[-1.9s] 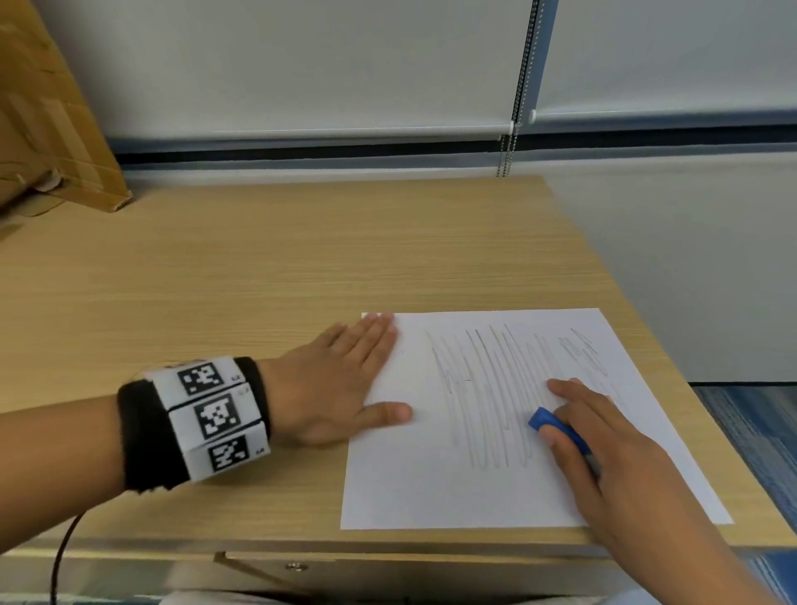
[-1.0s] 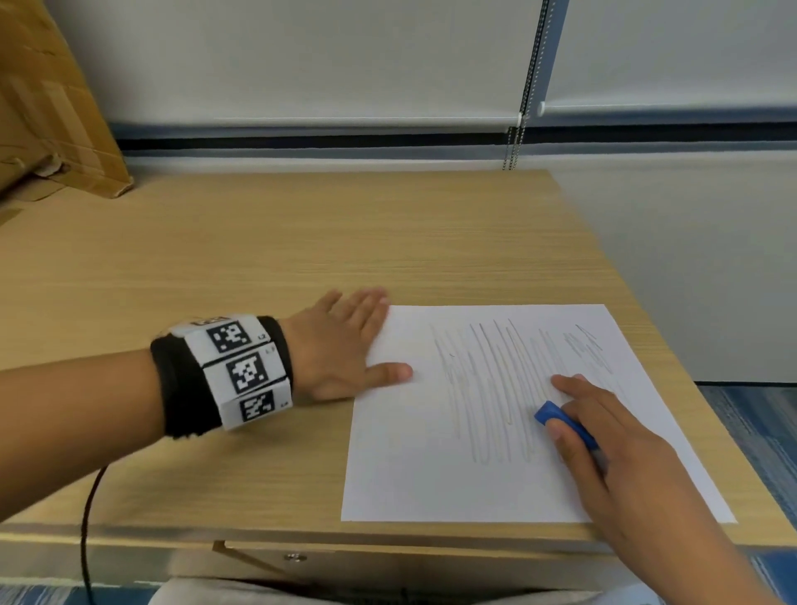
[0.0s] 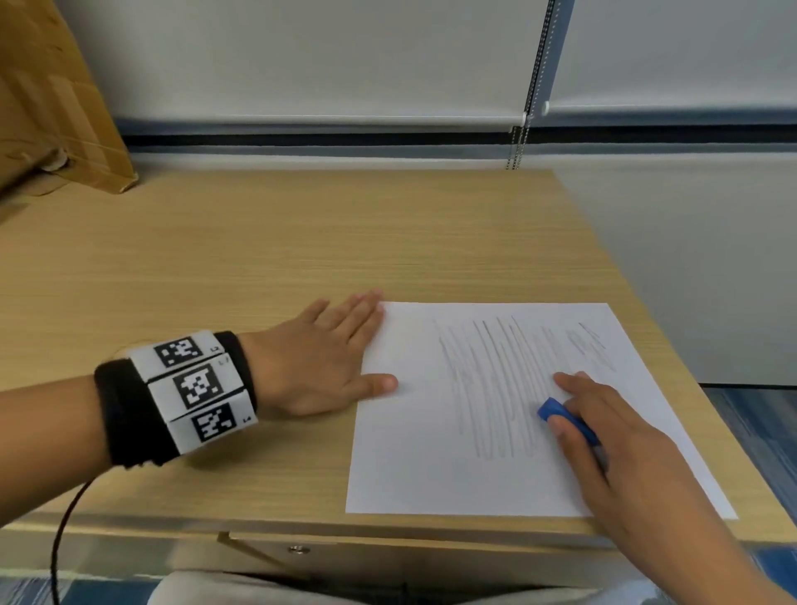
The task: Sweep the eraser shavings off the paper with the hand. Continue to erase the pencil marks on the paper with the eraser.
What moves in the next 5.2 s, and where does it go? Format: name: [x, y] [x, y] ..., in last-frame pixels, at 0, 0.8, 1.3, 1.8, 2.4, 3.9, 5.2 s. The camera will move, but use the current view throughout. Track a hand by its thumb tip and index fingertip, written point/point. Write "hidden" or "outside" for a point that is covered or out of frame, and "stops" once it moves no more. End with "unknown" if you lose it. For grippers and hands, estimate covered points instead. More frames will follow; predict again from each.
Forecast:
blue eraser: [567, 419] [450, 318] [439, 317] [439, 325] [439, 320] [448, 356] [462, 374]
left hand: [397, 383]/[382, 309] [417, 410]/[422, 311] [419, 410]/[426, 309] [418, 412]/[428, 307] [418, 411]/[429, 308] [414, 408]/[434, 309] [413, 412]/[443, 312]
right hand: [553, 417]/[544, 408] [441, 317]/[455, 319] [433, 316]/[452, 319] [433, 322]/[453, 324] [430, 319]/[458, 322] [440, 352]/[476, 353] [459, 368]/[492, 370]

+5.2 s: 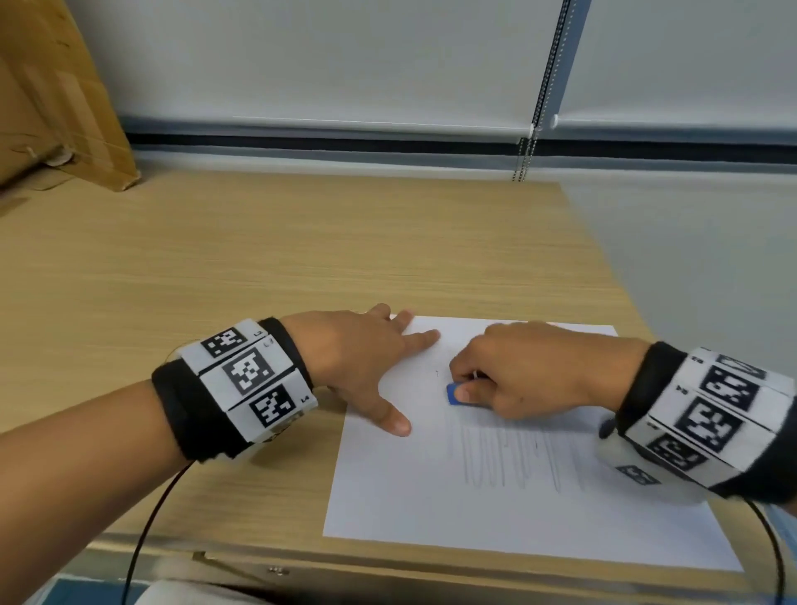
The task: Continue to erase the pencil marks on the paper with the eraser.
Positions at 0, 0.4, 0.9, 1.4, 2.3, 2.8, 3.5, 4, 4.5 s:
blue eraser: [456, 394] [450, 424] [436, 367] [451, 451] [435, 359] [444, 362] [456, 371] [445, 331] [451, 391]
left hand: [403, 432]/[439, 327] [403, 450]/[440, 327] stops
right hand: [452, 388]/[487, 391] [443, 415]/[485, 418] [428, 363]/[459, 369] [448, 441]/[490, 440] [428, 355]/[461, 362] [440, 359]/[474, 364] [448, 369]/[487, 368] [436, 330]/[481, 332] [447, 383]/[493, 377]

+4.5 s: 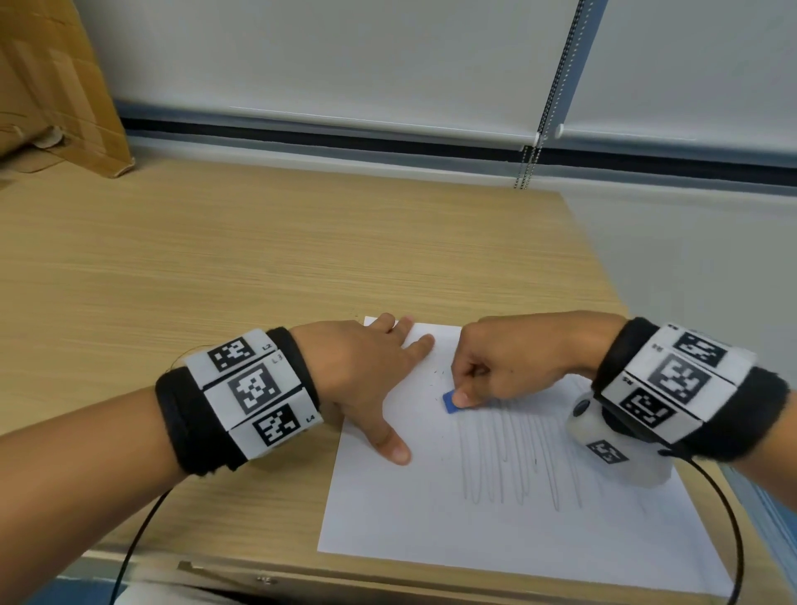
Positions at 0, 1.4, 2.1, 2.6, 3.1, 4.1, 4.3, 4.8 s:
blue eraser: [451, 402] [441, 477] [461, 454] [462, 416] [462, 448] [476, 485] [472, 484] [459, 426]
right hand: [447, 394]/[494, 389] [430, 466]/[487, 459] [452, 449]/[514, 444] [453, 412]/[515, 413] [455, 438]/[515, 427] [464, 469]/[528, 464] [463, 467]/[527, 467] [450, 419]/[510, 418]

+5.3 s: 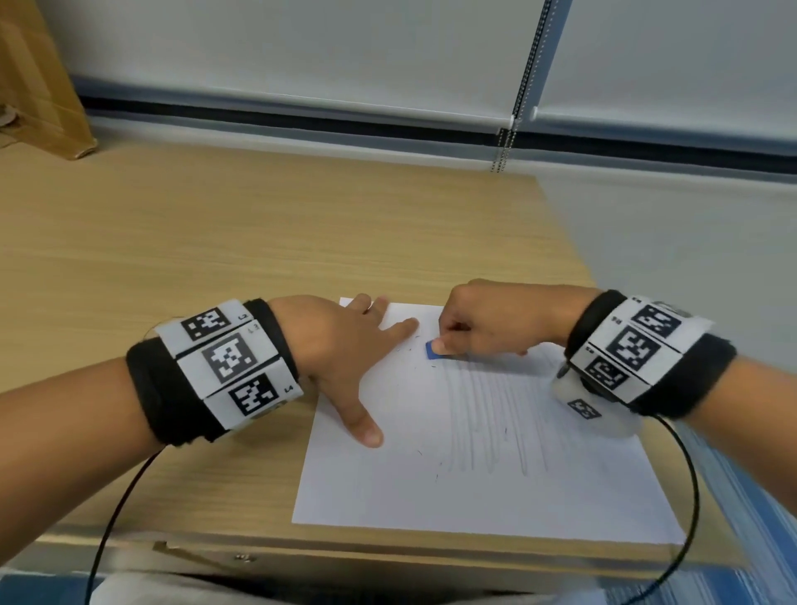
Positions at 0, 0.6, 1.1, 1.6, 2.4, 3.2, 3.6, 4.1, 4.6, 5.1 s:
blue eraser: [435, 351] [434, 337] [446, 357] [439, 335] [455, 395] [444, 361] [454, 399] [452, 417] [447, 451] [435, 442]
left hand: [368, 444]/[413, 315] [369, 445]/[413, 315] [368, 445]/[413, 314] [369, 445]/[417, 315] [368, 445]/[426, 320] stops
right hand: [429, 342]/[477, 351] [428, 334]/[472, 341] [440, 349]/[479, 355] [433, 331]/[480, 338] [447, 385]/[493, 386] [436, 357]/[491, 363] [447, 394]/[506, 400] [443, 409]/[500, 411] [439, 442]/[499, 438] [424, 434]/[484, 426]

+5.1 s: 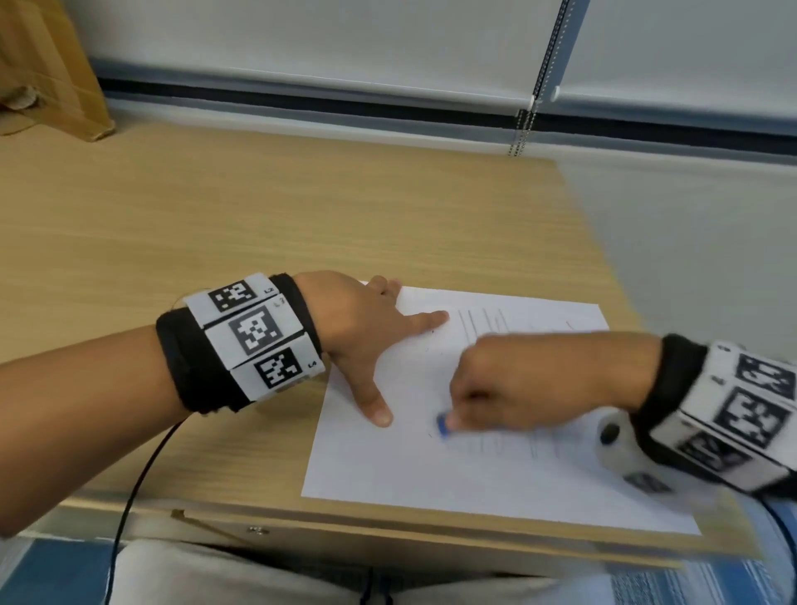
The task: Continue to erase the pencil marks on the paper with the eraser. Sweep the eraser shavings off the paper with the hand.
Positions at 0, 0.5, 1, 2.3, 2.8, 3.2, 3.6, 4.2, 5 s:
blue eraser: [445, 424] [458, 448] [465, 413] [573, 421] [593, 443] [602, 447] [600, 446] stops
left hand: [381, 422]/[444, 303] [381, 420]/[443, 303] [382, 421]/[444, 304] [380, 422]/[419, 294] [455, 489]/[485, 341] [445, 452]/[445, 341] [475, 546]/[514, 419] [480, 469]/[487, 360] [472, 421]/[470, 333]
right hand: [434, 415]/[495, 410] [446, 426]/[508, 426] [460, 401]/[522, 402] [559, 421]/[584, 447] [593, 453]/[568, 460] [604, 458]/[576, 467] [603, 460]/[574, 464] [616, 446]/[582, 458] [623, 458]/[581, 460]

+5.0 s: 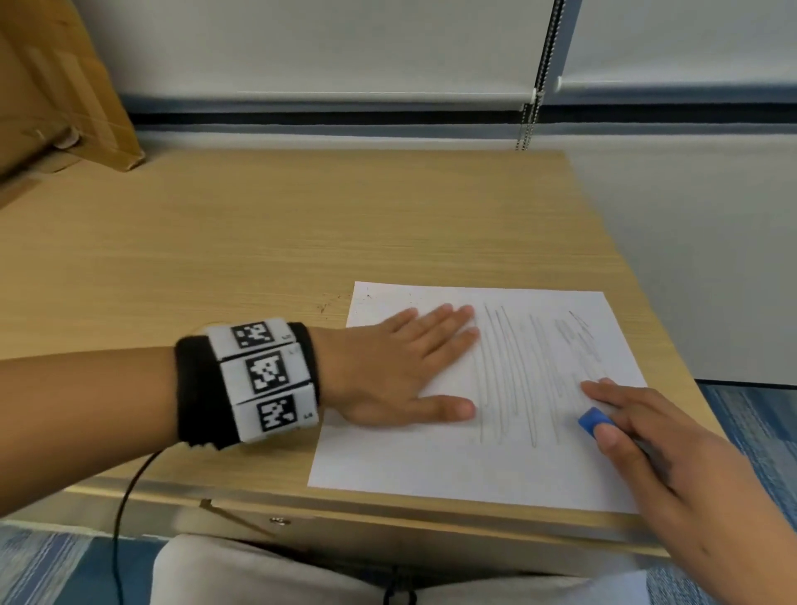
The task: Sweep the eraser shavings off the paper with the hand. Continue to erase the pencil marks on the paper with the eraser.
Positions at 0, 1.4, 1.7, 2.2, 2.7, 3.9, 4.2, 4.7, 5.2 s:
blue eraser: [600, 424] [581, 430] [531, 318] [469, 291] [470, 296] [477, 321] [477, 321] [475, 335] [470, 376]
left hand: [470, 409]/[472, 326] [427, 383]/[431, 303] [418, 384]/[449, 291] [422, 383]/[444, 291] [423, 383]/[449, 286] [428, 415]/[481, 301] [429, 414]/[480, 302] [428, 416]/[479, 307] [428, 415]/[476, 308]
right hand: [619, 440]/[584, 446] [548, 420]/[563, 427] [511, 322]/[507, 324] [458, 297]/[460, 299] [459, 303]/[463, 306] [469, 330]/[474, 333] [467, 332]/[473, 334] [466, 346]/[473, 347] [457, 382]/[465, 380]

